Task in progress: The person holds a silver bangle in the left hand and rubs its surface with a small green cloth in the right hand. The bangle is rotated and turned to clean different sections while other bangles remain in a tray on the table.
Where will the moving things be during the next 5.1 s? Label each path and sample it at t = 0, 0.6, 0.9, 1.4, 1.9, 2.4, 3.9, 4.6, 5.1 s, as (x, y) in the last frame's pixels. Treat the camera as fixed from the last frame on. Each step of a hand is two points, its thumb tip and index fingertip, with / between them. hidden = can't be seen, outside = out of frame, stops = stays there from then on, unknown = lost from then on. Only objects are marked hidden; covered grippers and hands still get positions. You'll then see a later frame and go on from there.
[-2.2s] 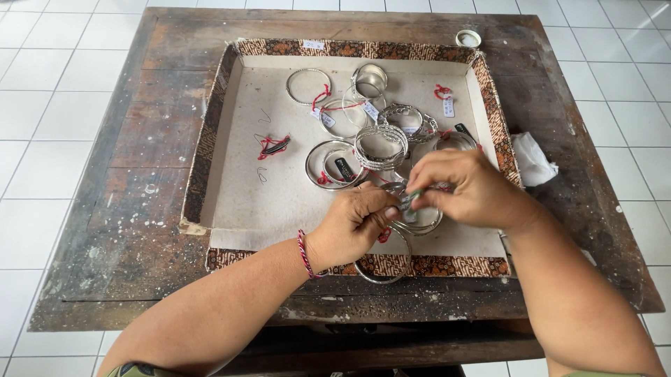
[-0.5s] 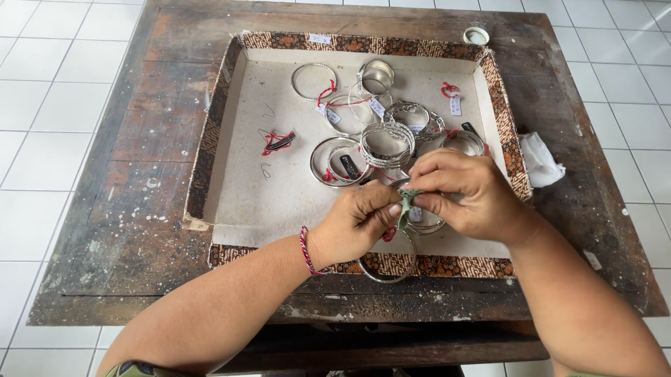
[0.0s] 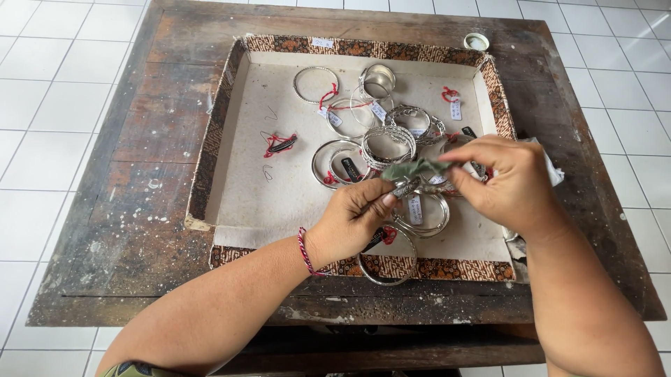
silver bangle with tag: (404, 188) (401, 189) (398, 195) (399, 192) (404, 195) (401, 195) (401, 197) (402, 198) (404, 203)
small green cloth: (413, 170) (407, 209) (414, 220) (410, 216) (418, 207) (411, 207) (409, 210) (419, 212) (413, 212)
left hand: (392, 197)/(399, 209) (403, 209)/(388, 228) (404, 216)/(396, 233) (403, 215)/(401, 228) (401, 212)/(406, 223) (400, 211)/(402, 225) (400, 216)/(402, 222) (405, 219)/(402, 230) (404, 220)/(402, 231)
right hand: (446, 168)/(440, 159) (406, 211)/(410, 196) (402, 217)/(413, 221) (407, 210)/(416, 218) (420, 205)/(423, 206) (408, 208)/(419, 212) (405, 210)/(411, 216) (417, 207)/(420, 214) (412, 212)/(414, 215)

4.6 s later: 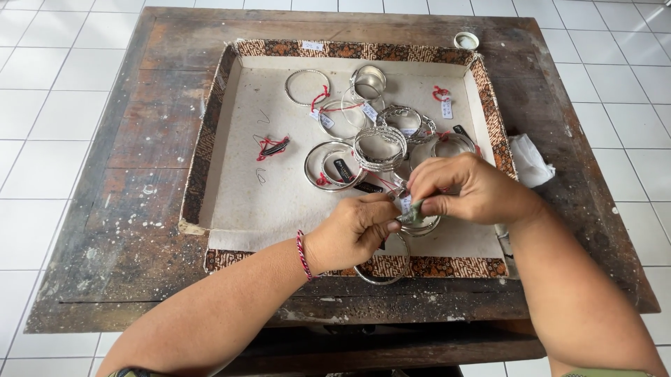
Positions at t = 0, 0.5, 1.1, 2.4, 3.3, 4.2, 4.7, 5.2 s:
small green cloth: (414, 213) (408, 213) (410, 212) (409, 220) (410, 216) (394, 172) (412, 173) (398, 199)
left hand: (400, 220)/(398, 231) (399, 221)/(398, 232) (401, 221)/(395, 235) (402, 222)/(398, 237) (399, 221)/(395, 235) (389, 202)/(397, 217) (392, 207)/(399, 213) (396, 209)/(392, 225)
right hand: (412, 208)/(414, 215) (407, 213)/(409, 216) (406, 213)/(414, 215) (395, 224)/(407, 226) (401, 220)/(410, 221) (399, 203)/(391, 183) (425, 171)/(417, 175) (399, 195)/(403, 193)

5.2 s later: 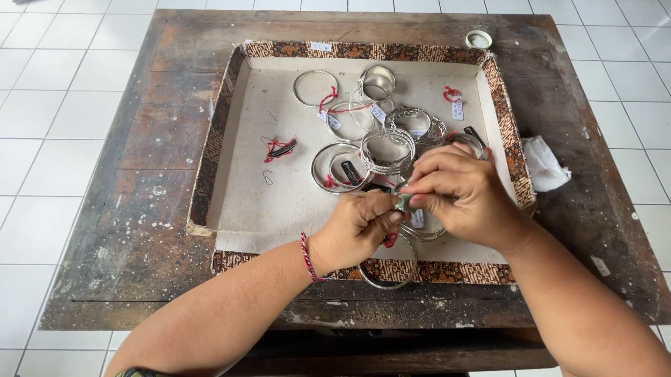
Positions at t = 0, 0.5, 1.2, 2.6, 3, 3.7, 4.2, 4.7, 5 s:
silver bangle with tag: (399, 194) (393, 196) (396, 204) (398, 203) (406, 203) (389, 170) (408, 189) (396, 195) (396, 193)
small green cloth: (404, 203) (392, 208) (398, 208) (406, 217) (420, 213) (426, 194) (431, 180) (398, 201) (404, 189)
left hand: (401, 212)/(398, 229) (397, 214)/(392, 230) (398, 213)/(397, 228) (406, 225)/(391, 243) (406, 220)/(401, 236) (380, 191)/(391, 173) (390, 199)/(405, 201) (395, 209)/(399, 226) (395, 207)/(401, 220)
right hand: (405, 199)/(409, 196) (395, 209)/(407, 212) (401, 209)/(412, 206) (402, 213)/(417, 216) (416, 209)/(418, 213) (395, 189)/(393, 195) (434, 171)/(429, 173) (404, 200)/(409, 202) (409, 190)/(414, 191)

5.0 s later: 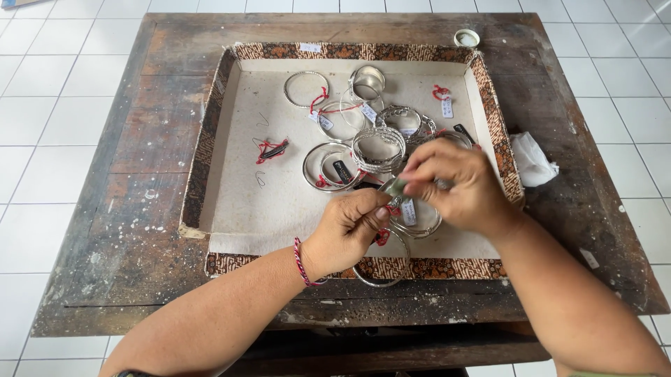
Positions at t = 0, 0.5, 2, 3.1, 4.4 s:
silver bangle with tag: (388, 192) (388, 200) (401, 201) stops
small green cloth: (395, 187) (391, 209) (409, 209) (405, 202) (404, 204)
left hand: (387, 205)/(394, 218) (390, 207)/(392, 226) (394, 215)/(389, 236) (392, 208)/(396, 226) (390, 210)/(391, 228)
right hand: (400, 189)/(406, 189) (394, 210)/(399, 202) (406, 203)/(413, 196) (402, 200)/(416, 195) (400, 206)/(412, 201)

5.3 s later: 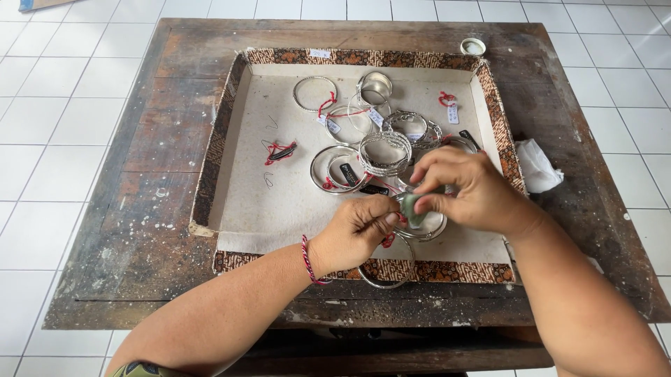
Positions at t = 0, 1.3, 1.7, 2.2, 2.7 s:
small green cloth: (412, 208) (414, 178) (398, 199) stops
left hand: (396, 213)/(399, 231) (391, 205)/(396, 220) (393, 201)/(395, 219) (392, 201)/(399, 213) (392, 205)/(394, 219)
right hand: (409, 207)/(421, 203) (414, 186)/(430, 185) (401, 201)/(403, 198) (404, 196)/(406, 192) (401, 206)/(412, 201)

